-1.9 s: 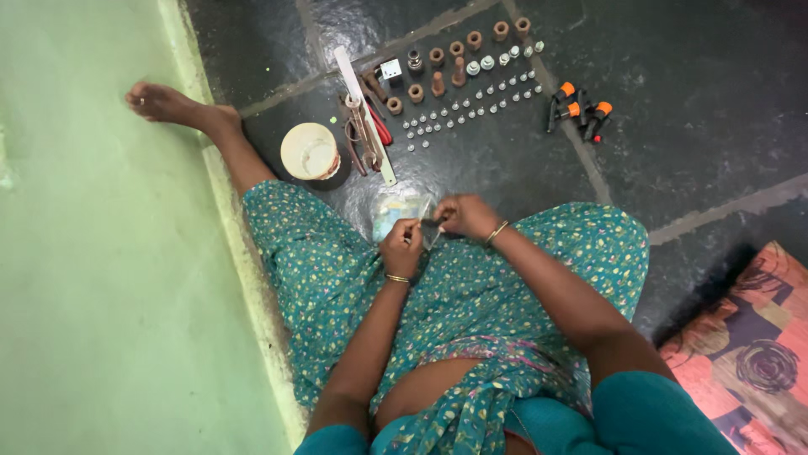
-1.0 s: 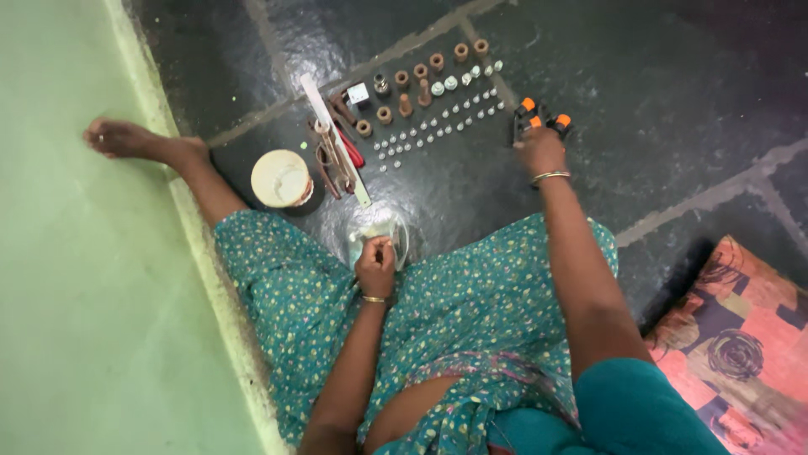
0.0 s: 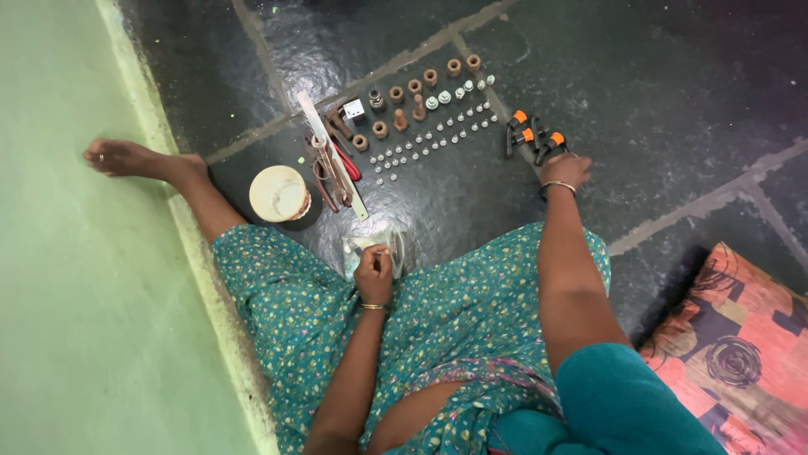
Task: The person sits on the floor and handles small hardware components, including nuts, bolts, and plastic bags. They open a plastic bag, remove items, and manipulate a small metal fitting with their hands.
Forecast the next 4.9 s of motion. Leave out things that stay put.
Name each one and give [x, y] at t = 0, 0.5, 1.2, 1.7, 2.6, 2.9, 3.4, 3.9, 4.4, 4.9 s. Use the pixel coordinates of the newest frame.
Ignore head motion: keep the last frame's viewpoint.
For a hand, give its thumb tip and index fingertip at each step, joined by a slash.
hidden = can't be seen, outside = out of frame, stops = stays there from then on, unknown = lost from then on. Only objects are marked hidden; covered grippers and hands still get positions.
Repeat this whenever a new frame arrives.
black fitting with orange cap: [552, 144] [552, 144] [552, 144] [552, 144] [548, 147] [457, 171] [362, 247] [366, 259] [373, 250] [374, 245]
left hand: [386, 251]/[382, 248] [381, 252]/[378, 249] [396, 265]/[398, 259] [404, 266]/[405, 261] [377, 254]/[379, 249] [378, 251]/[367, 235] [386, 263]/[379, 251] [345, 262]/[339, 249] [354, 267]/[345, 248] [380, 257]/[371, 237]
right hand: [557, 151]/[563, 154] [528, 154]/[525, 151] [397, 257]/[388, 247] [399, 265]/[392, 261] [527, 160]/[534, 155] [482, 178]/[478, 170] [390, 258]/[388, 250] [403, 262]/[381, 253] [386, 263]/[378, 254] [454, 182]/[456, 179]

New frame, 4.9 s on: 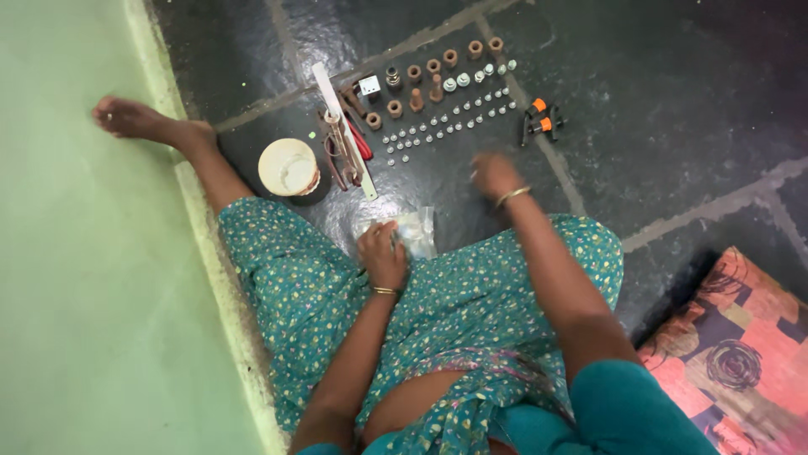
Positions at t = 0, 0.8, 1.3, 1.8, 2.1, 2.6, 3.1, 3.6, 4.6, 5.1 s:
clear plastic zip bag: [404, 234] [400, 225] [391, 235] [389, 238] [387, 245] [390, 238] [390, 241] stops
black fitting with orange cap: [392, 232] [402, 215] [390, 231] [389, 237] [387, 243] [384, 240] [384, 239] [381, 238] [377, 239] [370, 243]
black fitting with orange cap: [534, 110] [525, 126] [491, 172] [427, 239] [409, 236] [410, 225] [411, 225] [405, 222] [400, 228] [393, 231]
black fitting with orange cap: [540, 126] hidden hidden hidden [430, 239] [426, 244] [427, 242] [421, 232] [414, 240] hidden
left hand: [400, 245]/[392, 223] [437, 244]/[433, 234] [409, 244]/[404, 231] [416, 250]/[411, 236] [419, 256]/[415, 242] [415, 256]/[410, 244] [415, 260]/[417, 255] [409, 257]/[405, 246] [416, 259]/[416, 247] [418, 254]/[423, 249]
right hand: [477, 173]/[478, 171] [512, 149]/[526, 123] [493, 181]/[502, 180] [426, 251]/[430, 244] [424, 245]/[424, 235] [427, 232]/[427, 227] [428, 230]/[427, 229] [415, 238]/[417, 226] [415, 242]/[423, 235] [415, 247]/[409, 240]

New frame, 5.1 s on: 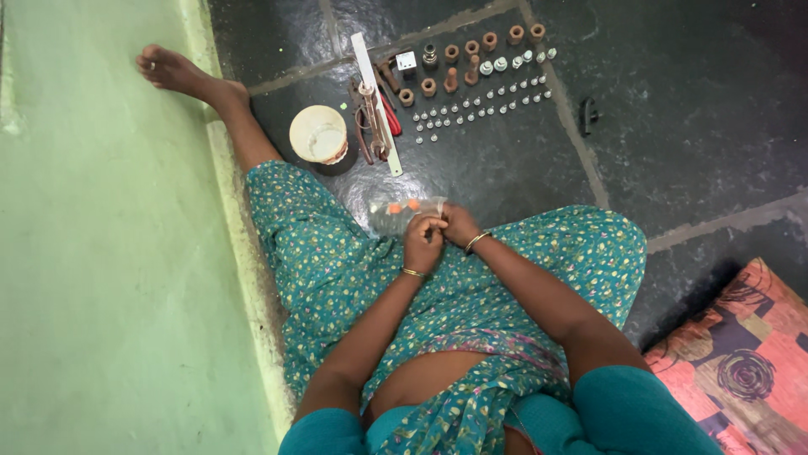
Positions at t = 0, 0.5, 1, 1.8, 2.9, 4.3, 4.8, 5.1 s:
black plastic tee connector: [587, 116] [587, 116] [565, 140] [484, 184] hidden hidden hidden hidden
left hand: [437, 229]/[442, 224] [414, 215]/[415, 215] [414, 216]/[415, 211] [414, 222]/[416, 218] [431, 235]/[434, 230] [384, 222]/[377, 209] [398, 219]/[389, 212] [445, 233]/[426, 222]
right hand: [432, 224]/[427, 216] [511, 146]/[517, 125] [551, 160]/[555, 145] [478, 193]/[486, 190] [429, 213]/[430, 207] [434, 226]/[429, 218] [431, 224]/[424, 216] [428, 226]/[420, 203]

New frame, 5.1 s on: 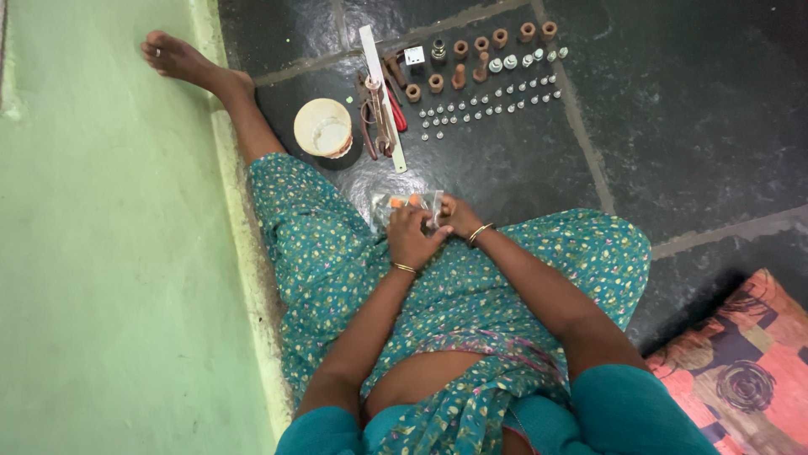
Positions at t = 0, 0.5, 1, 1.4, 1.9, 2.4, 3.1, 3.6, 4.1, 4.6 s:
left hand: [448, 229]/[430, 217] [434, 225]/[431, 221] [429, 222]/[425, 219] [409, 216]/[407, 211] [443, 230]/[440, 225] [443, 230]/[440, 224] [391, 217]/[378, 202] [390, 217]/[382, 205] [419, 223]/[409, 206] [430, 229]/[428, 203]
right hand: [431, 221]/[424, 197] [430, 222]/[424, 199] [430, 221]/[427, 200] [422, 223]/[423, 212] [433, 221]/[427, 216] [432, 221]/[427, 217] [425, 220]/[432, 204] [434, 217]/[435, 210] [453, 211]/[450, 210] [455, 211]/[460, 212]

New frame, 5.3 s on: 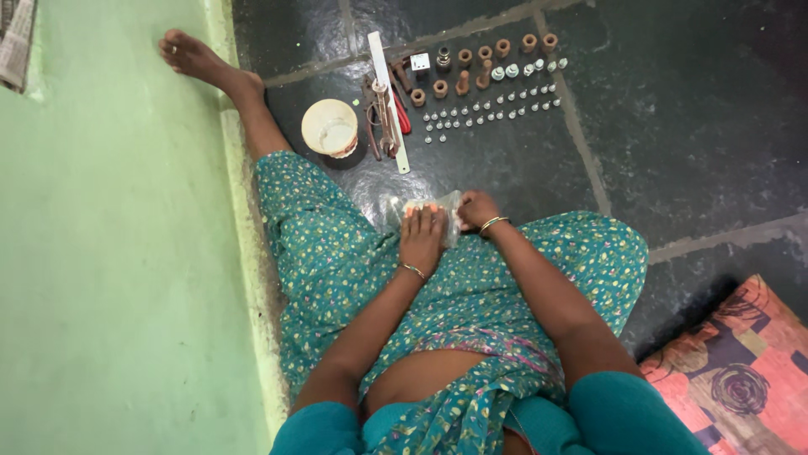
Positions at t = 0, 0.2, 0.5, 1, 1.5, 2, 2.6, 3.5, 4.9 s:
clear plastic zip bag: [427, 212] [425, 210] [425, 208] [427, 209] [435, 205] [437, 217] [438, 244] [435, 299] [448, 283]
left hand: [446, 245]/[439, 211] [454, 250]/[450, 221] [454, 240]/[448, 224] [460, 245]/[454, 230] [433, 188]/[433, 182] [429, 189]/[430, 190] [428, 222]/[433, 213] [428, 273]/[426, 264] [432, 263]/[428, 254]
right hand: [459, 211]/[459, 209] [459, 210]/[456, 207] [453, 210]/[453, 198] [455, 204]/[456, 204] [439, 191]/[437, 187] [449, 197]/[455, 188] [450, 227]/[454, 220] [455, 280]/[454, 266] [459, 252]/[452, 242]

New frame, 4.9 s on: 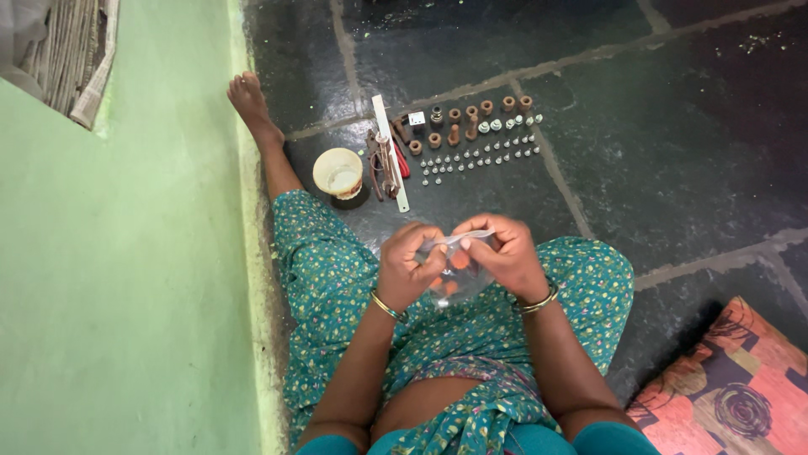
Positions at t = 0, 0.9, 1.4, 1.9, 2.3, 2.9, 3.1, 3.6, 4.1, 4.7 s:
clear plastic zip bag: [456, 268] [452, 255] [453, 256] [454, 256] [453, 255] [453, 254] stops

